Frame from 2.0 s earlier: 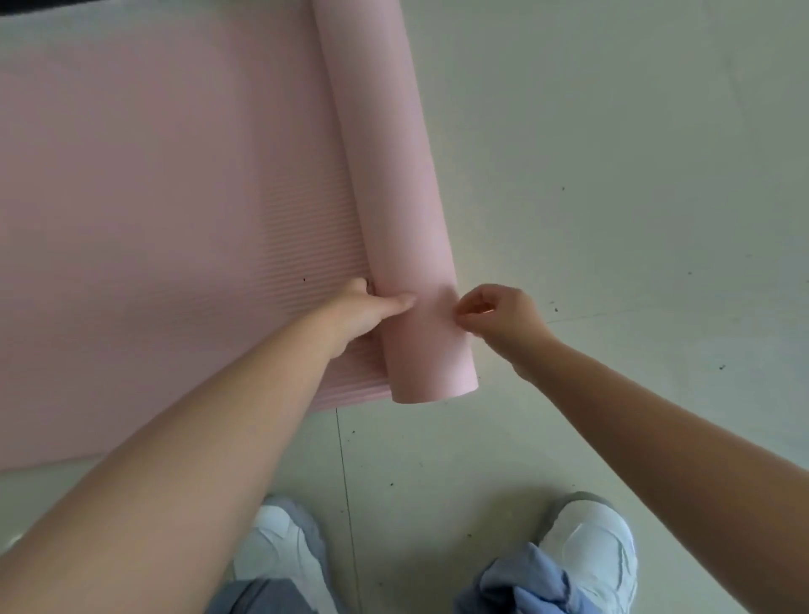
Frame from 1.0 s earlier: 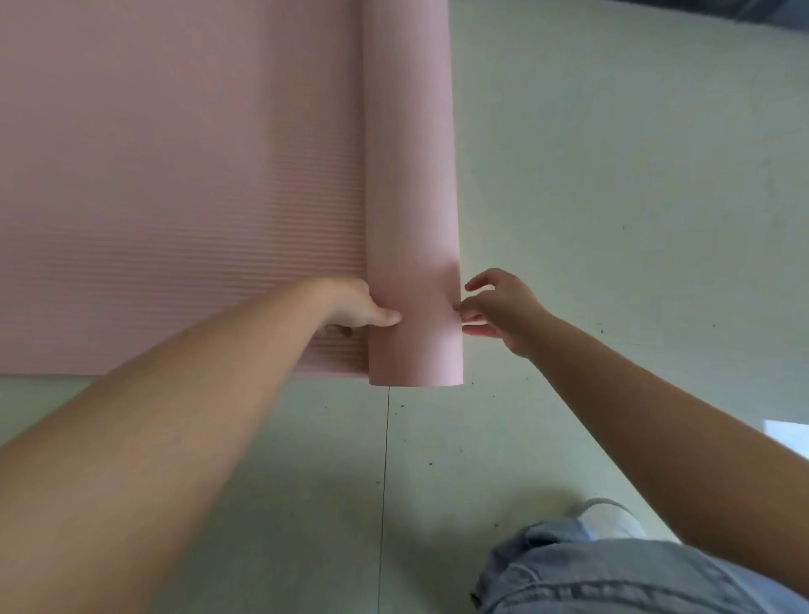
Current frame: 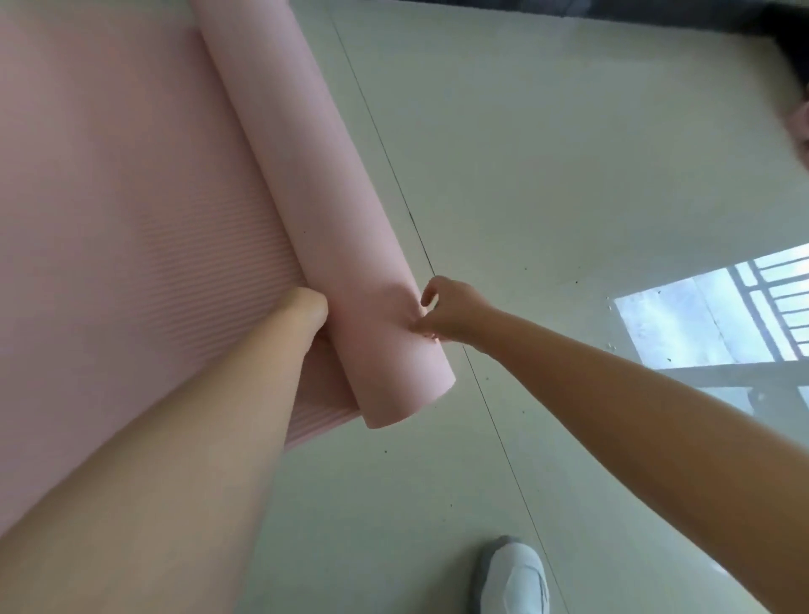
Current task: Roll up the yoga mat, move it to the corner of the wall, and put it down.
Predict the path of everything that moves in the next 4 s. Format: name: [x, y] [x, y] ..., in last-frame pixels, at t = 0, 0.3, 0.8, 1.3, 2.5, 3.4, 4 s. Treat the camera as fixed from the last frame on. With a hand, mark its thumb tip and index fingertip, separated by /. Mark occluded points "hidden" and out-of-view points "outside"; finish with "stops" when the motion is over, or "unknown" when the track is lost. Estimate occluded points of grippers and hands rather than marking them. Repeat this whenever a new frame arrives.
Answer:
pink yoga mat: [265, 190] [242, 205] [206, 228] [163, 233] outside outside outside
left hand: [304, 306]/[298, 306] [300, 315]/[296, 322] [302, 333]/[255, 329] [293, 365]/[243, 371] outside outside outside
right hand: [418, 328]/[418, 316] [379, 334]/[403, 332] [369, 344]/[375, 334] [356, 346]/[322, 337] [111, 420]/[208, 366] outside outside/[48, 488]

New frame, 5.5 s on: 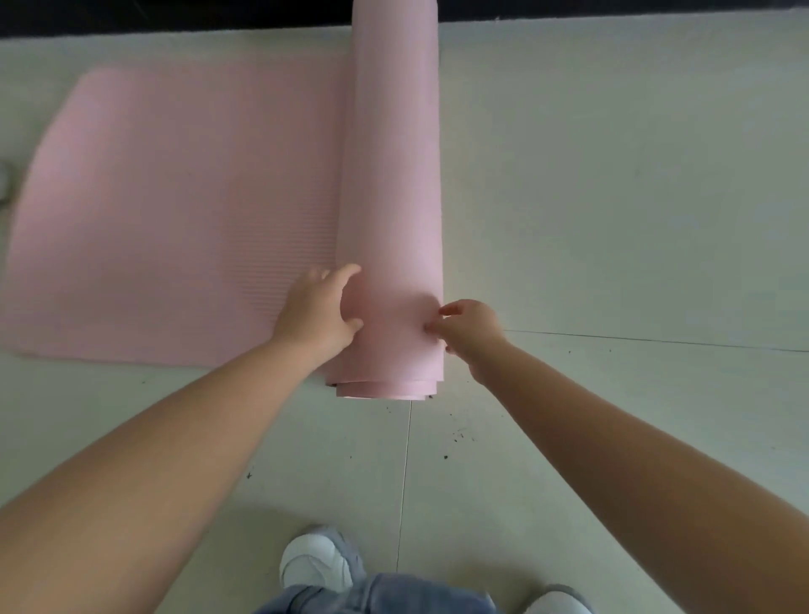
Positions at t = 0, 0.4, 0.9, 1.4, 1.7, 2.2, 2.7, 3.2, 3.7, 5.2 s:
pink yoga mat: [341, 203] [313, 197] [247, 204] [188, 198] [122, 192] [117, 207] [99, 213] [89, 208] [78, 209] [12, 211]
left hand: [359, 316]/[356, 260] [343, 290]/[353, 274] [268, 338]/[268, 312] [193, 311]/[255, 298] [127, 308]/[152, 321] [138, 290]/[131, 298] [126, 289]/[108, 274] [136, 297]/[105, 266] [104, 301]/[92, 275] outside
right hand: [432, 329]/[437, 317] [429, 323]/[429, 321] [347, 300]/[344, 301] [294, 329]/[321, 339] [226, 327]/[230, 327] [228, 309]/[229, 314] [214, 298]/[192, 297] [196, 304]/[171, 299] [172, 296]/[160, 300] outside/[31, 171]

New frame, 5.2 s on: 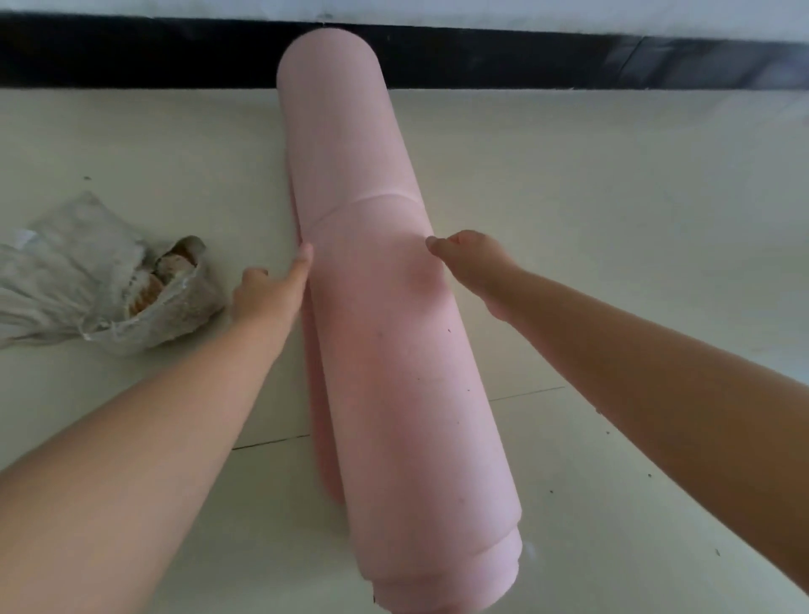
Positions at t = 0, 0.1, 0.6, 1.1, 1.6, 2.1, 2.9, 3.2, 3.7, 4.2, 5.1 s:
pink yoga mat: [392, 317] [397, 313] [417, 291] [597, 180] outside hidden hidden hidden hidden hidden hidden
left hand: [305, 244]/[265, 275] [316, 242]/[283, 274] [380, 215]/[350, 248] [622, 91]/[509, 114] outside unknown
right hand: [429, 236]/[433, 262] [422, 218]/[432, 239] [443, 201]/[454, 197] [705, 89]/[695, 120] outside unknown

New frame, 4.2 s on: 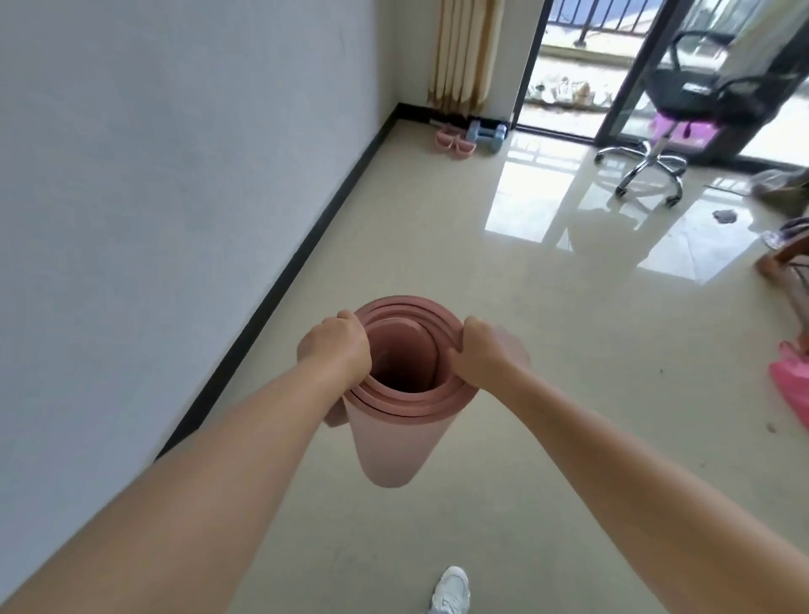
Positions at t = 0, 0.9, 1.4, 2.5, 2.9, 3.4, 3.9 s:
pink yoga mat: [402, 392] [502, 119] [494, 51] [432, 9] [422, 42] [423, 49] [418, 23]
left hand: [349, 342]/[337, 326] [492, 29]/[482, 29] outside outside [410, 17]/[404, 20] [415, 21]/[406, 27] outside
right hand: [455, 342]/[462, 341] [551, 34]/[556, 34] outside outside [432, 15]/[431, 15] [431, 21]/[431, 21] outside

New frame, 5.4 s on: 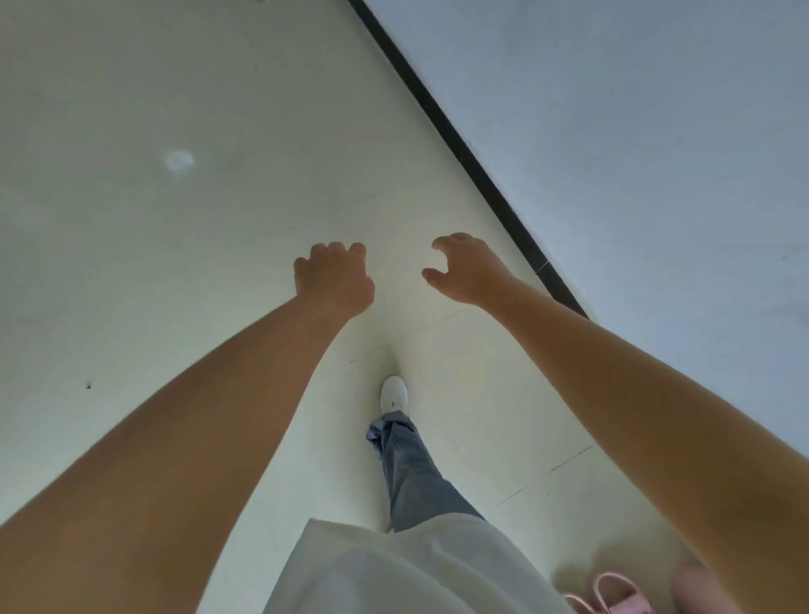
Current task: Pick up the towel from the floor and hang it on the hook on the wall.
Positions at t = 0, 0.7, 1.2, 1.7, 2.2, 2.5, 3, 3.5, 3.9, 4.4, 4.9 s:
stained beige towel: hidden hidden [268, 2] [268, 2] [268, 2] [268, 2] [268, 2] [268, 2] [268, 2] [264, 5] outside
left hand: [360, 266]/[351, 244] [124, 79]/[117, 79] outside outside outside outside outside outside outside outside outside
right hand: [425, 270]/[437, 248] [198, 65]/[212, 66] outside outside outside outside outside outside outside outside outside

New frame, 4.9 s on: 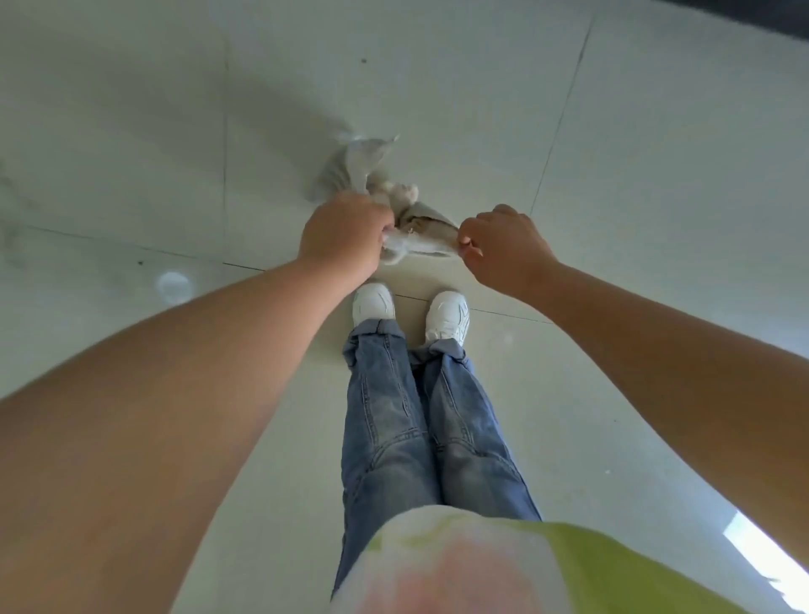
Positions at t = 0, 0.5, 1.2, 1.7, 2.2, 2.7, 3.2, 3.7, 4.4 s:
stained beige towel: [398, 215] [581, 249] outside hidden hidden hidden hidden hidden hidden
left hand: [376, 215]/[385, 215] outside/[785, 232] unknown
right hand: [461, 236]/[456, 236] outside unknown

